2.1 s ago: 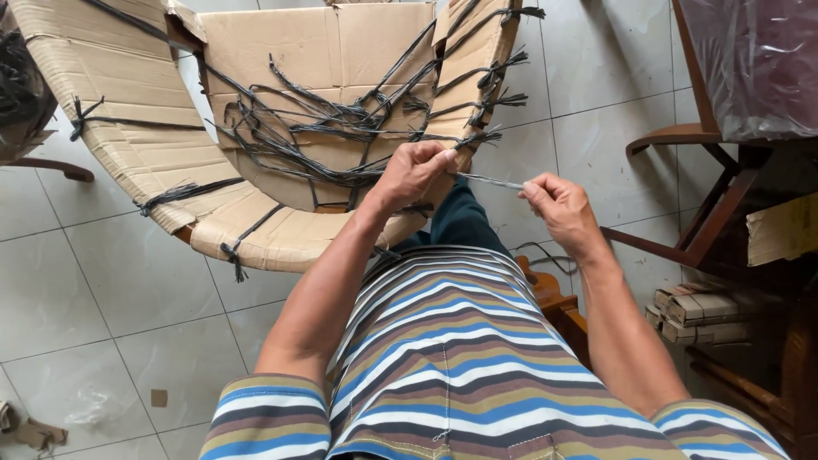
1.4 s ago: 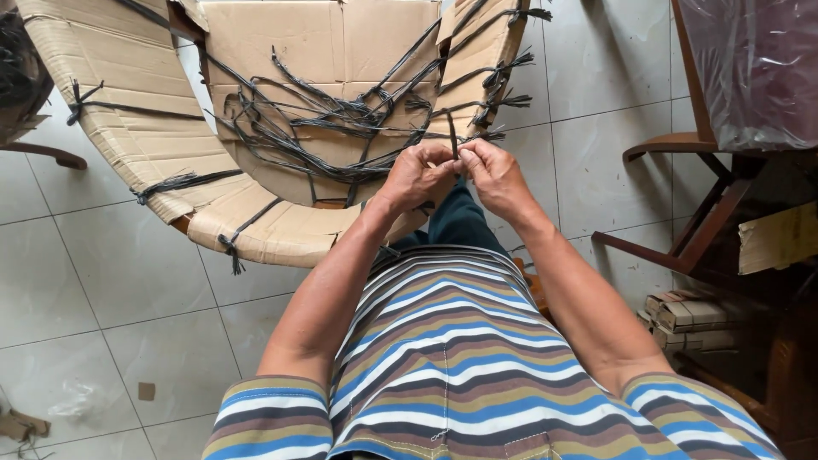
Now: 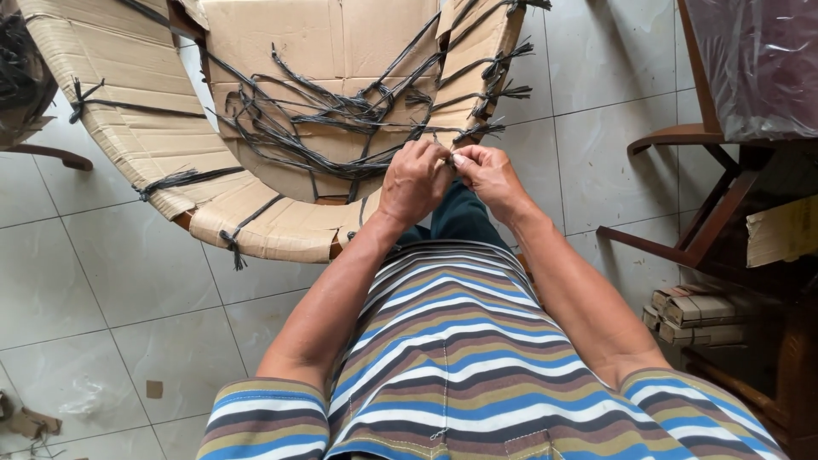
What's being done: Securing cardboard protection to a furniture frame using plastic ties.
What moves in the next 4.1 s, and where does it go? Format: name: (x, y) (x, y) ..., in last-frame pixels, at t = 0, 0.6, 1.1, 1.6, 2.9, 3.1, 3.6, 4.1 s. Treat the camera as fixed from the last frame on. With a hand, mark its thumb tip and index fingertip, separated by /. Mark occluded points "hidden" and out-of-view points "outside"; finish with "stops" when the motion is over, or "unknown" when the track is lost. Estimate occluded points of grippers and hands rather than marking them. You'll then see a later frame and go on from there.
black plastic tie: hidden hidden hidden hidden (273, 71) (283, 88) (305, 199) (382, 201)
left hand: (451, 164)/(447, 159) (430, 166)/(425, 167) (312, 197)/(307, 200) (309, 210)/(306, 212) (302, 203)/(296, 195) (302, 193)/(290, 174) (186, 156)/(217, 164) (172, 150)/(200, 161)
right hand: (453, 156)/(447, 158) (470, 166)/(473, 174) (556, 155)/(551, 158) (381, 104)/(381, 104) (294, 87)/(294, 87) (292, 116)/(290, 127) (387, 212)/(387, 231) (569, 221)/(560, 232)

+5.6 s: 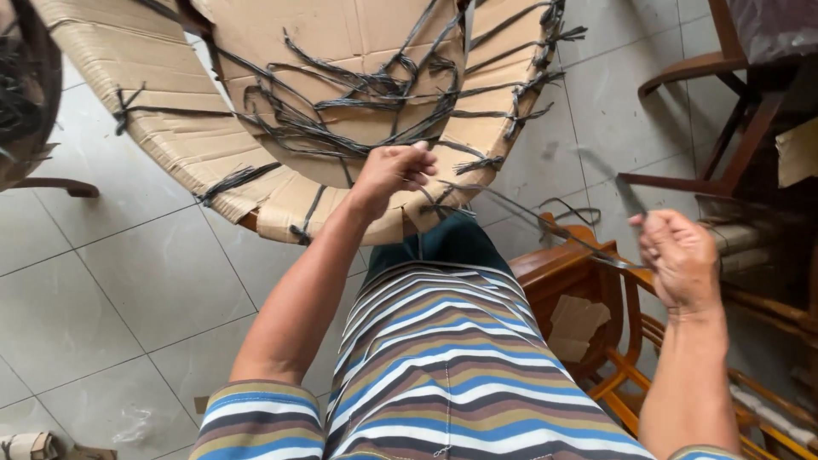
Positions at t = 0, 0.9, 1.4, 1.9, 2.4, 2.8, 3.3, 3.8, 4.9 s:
black plastic tie: (530, 215) (433, 158) (421, 157) (396, 113) (491, 205) (498, 212) (508, 211) (473, 187) (489, 171)
left hand: (426, 145)/(434, 159) (435, 146)/(432, 162) (425, 158)/(423, 165) (399, 108)/(401, 114) (405, 135)/(398, 124) (384, 130)/(381, 148) (421, 134)/(426, 144) (471, 196)/(471, 195) (481, 176)/(474, 177)
right hand: (647, 215)/(636, 214) (492, 190)/(492, 186) (471, 212)/(478, 199) (488, 185)/(484, 184) (506, 216)/(496, 219) (526, 230)/(514, 234) (548, 235)/(539, 241) (481, 186)/(480, 192) (511, 183)/(510, 171)

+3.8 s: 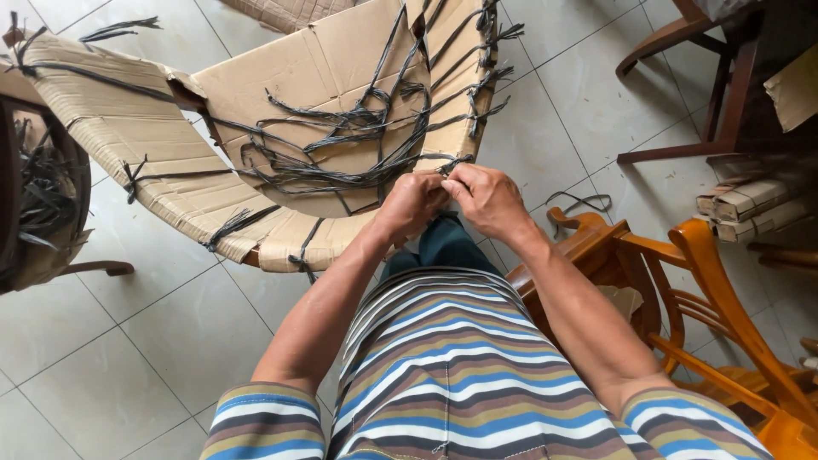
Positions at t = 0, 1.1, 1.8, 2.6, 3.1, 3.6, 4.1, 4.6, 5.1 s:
black plastic tie: (444, 187) (456, 169) (441, 172) (443, 181) (440, 185) (459, 192) (449, 191) stops
left hand: (447, 196)/(448, 195) (451, 175)/(446, 179) (444, 157)/(437, 174) (446, 193)/(434, 187) (425, 192)/(418, 188) (443, 169)/(443, 176) (433, 168)/(433, 177) (433, 178)/(430, 171) (441, 190)/(426, 190)
right hand: (446, 182)/(448, 189) (478, 176)/(474, 164) (443, 181)/(442, 173) (442, 182)/(438, 185) (456, 186)/(456, 191) (473, 193)/(469, 203) stops

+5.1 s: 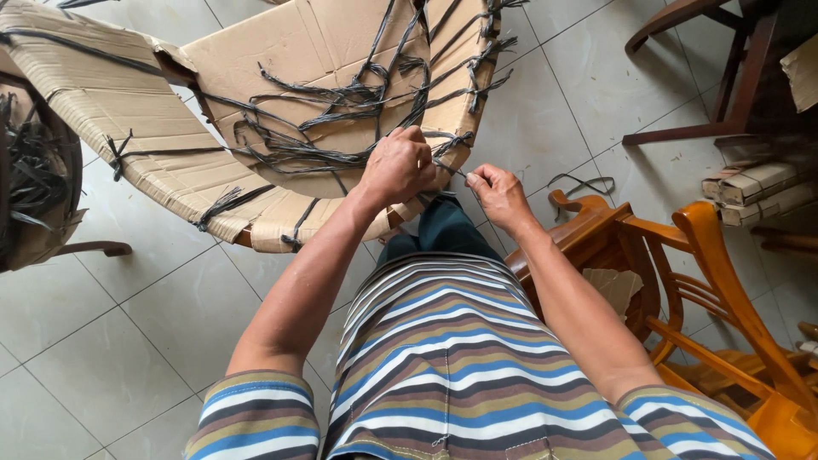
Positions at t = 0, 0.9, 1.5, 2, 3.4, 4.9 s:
black plastic tie: (451, 170) (464, 156) (451, 161) (446, 152) (443, 152) (451, 162)
left hand: (440, 170)/(424, 169) (456, 168)/(460, 161) (453, 155)/(452, 149) (444, 164)/(438, 129) (438, 158)/(437, 160) (432, 167)/(426, 164)
right hand: (468, 174)/(468, 185) (484, 147)/(470, 141) (464, 161)/(450, 152) (453, 153)/(451, 149) (450, 154)/(445, 155) (467, 165)/(467, 171)

